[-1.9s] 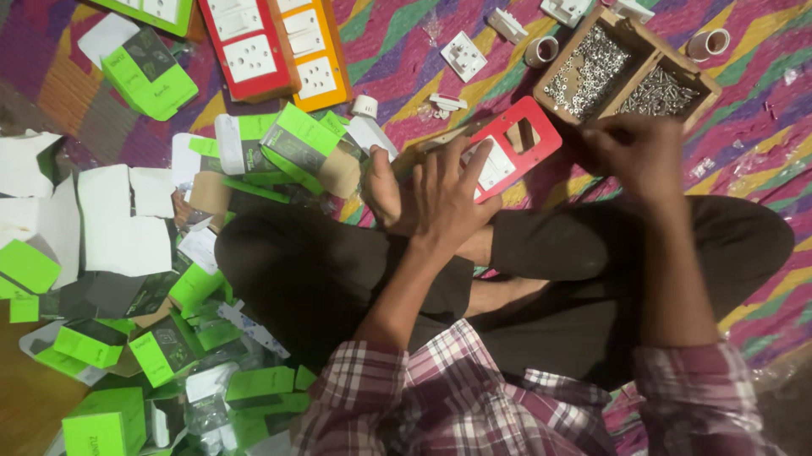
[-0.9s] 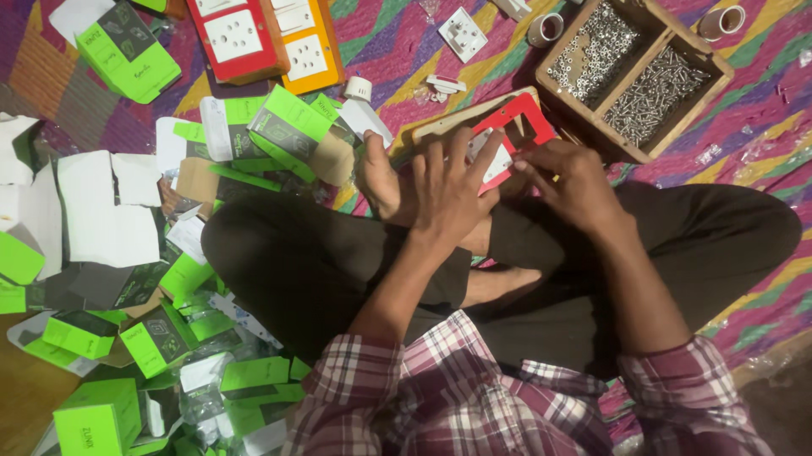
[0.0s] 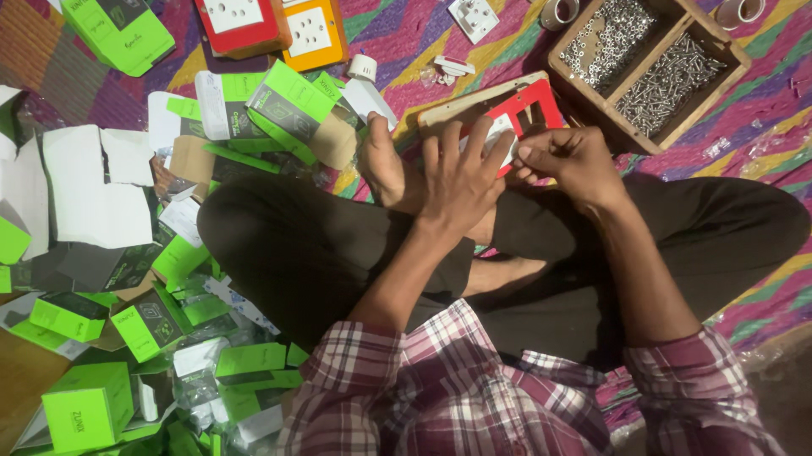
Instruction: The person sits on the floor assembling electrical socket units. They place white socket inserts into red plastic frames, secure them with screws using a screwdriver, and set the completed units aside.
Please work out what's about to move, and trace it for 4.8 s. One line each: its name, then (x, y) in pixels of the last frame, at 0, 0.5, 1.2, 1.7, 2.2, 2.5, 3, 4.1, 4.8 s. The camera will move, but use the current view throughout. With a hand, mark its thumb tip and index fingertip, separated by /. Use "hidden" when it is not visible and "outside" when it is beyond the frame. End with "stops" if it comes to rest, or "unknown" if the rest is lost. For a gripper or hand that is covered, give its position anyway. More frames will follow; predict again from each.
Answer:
red plastic socket frame: (502, 134) (503, 121) (505, 110) (511, 128) (503, 128) (501, 129) (495, 122) (508, 118) (505, 125)
left hand: (496, 171)/(508, 131) (504, 158)/(521, 141) (495, 132)/(494, 112) (495, 140)/(496, 133) (489, 130)/(491, 126) (487, 127)/(488, 123) (484, 130)/(485, 119) (496, 142)/(495, 135) (502, 145)/(498, 133)
right hand: (523, 150)/(518, 152) (529, 145)/(563, 147) (613, 56)/(620, 56) (522, 134)/(523, 127) (510, 124)/(510, 118) (509, 121)/(508, 116) (499, 118)/(507, 112) (512, 137)/(513, 124) (510, 133)/(519, 125)

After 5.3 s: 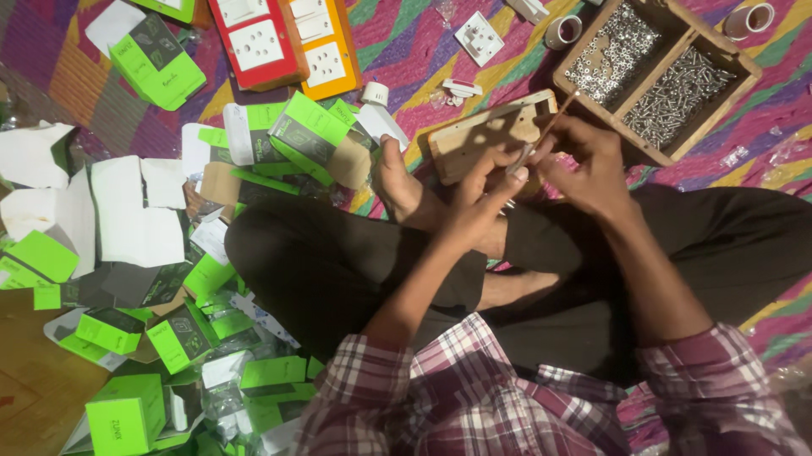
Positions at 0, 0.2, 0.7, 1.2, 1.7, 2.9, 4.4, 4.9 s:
red plastic socket frame: (530, 149) (531, 149) (528, 145) (523, 141) (506, 112) (506, 154) (542, 207) (537, 208)
white socket insert: (478, 38) (478, 38) (478, 38) (478, 38) (478, 38) (541, 138) (561, 197) (564, 197)
left hand: (522, 177)/(521, 166) (520, 175)/(519, 166) (516, 168)/(513, 160) (516, 166)/(510, 154) (511, 159)/(477, 123) (497, 188)/(511, 123) (553, 228)/(535, 185) (554, 226)/(545, 185)
right hand: (547, 144)/(541, 130) (552, 144)/(542, 135) (536, 141)/(533, 128) (526, 138)/(531, 117) (562, 63)/(542, 72) (560, 111)/(559, 77) (592, 163)/(602, 168) (581, 169)/(581, 164)

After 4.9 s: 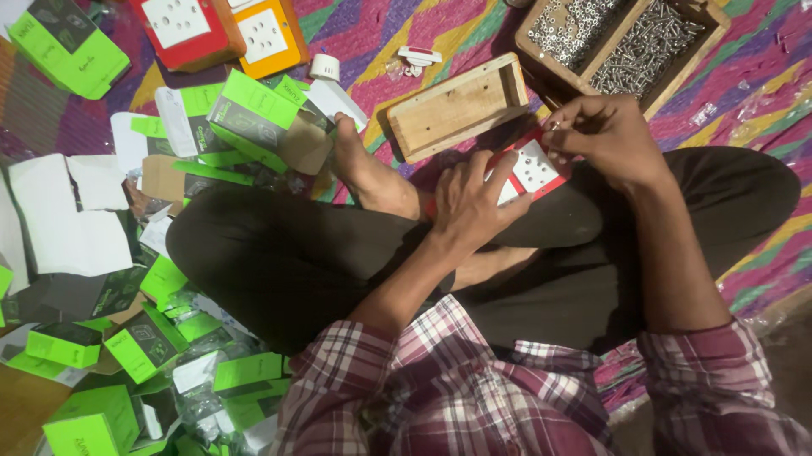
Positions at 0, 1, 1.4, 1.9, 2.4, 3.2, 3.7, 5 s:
red plastic socket frame: (507, 180) (511, 181) (509, 180) (508, 183) (512, 183) (520, 180) (492, 138) (477, 141)
white socket insert: (533, 166) (537, 168) (540, 171) (539, 174) (545, 180) (543, 163) (508, 96) (489, 98)
small metal screw: (553, 125) (539, 137) (532, 151) hidden hidden hidden hidden hidden
left hand: (526, 197)/(513, 155) (530, 199)/(518, 154) (532, 201)/(521, 155) (531, 198)/(522, 153) (544, 224)/(531, 154) (523, 218)/(528, 143) (484, 159)/(514, 123) (448, 156)/(501, 130)
right hand: (550, 136)/(549, 130) (549, 141)/(545, 133) (546, 154)/(542, 148) (537, 158)/(537, 141) (544, 159)/(544, 142) (580, 37)/(573, 26) (595, 17)/(594, 6) (512, 106)/(520, 101)

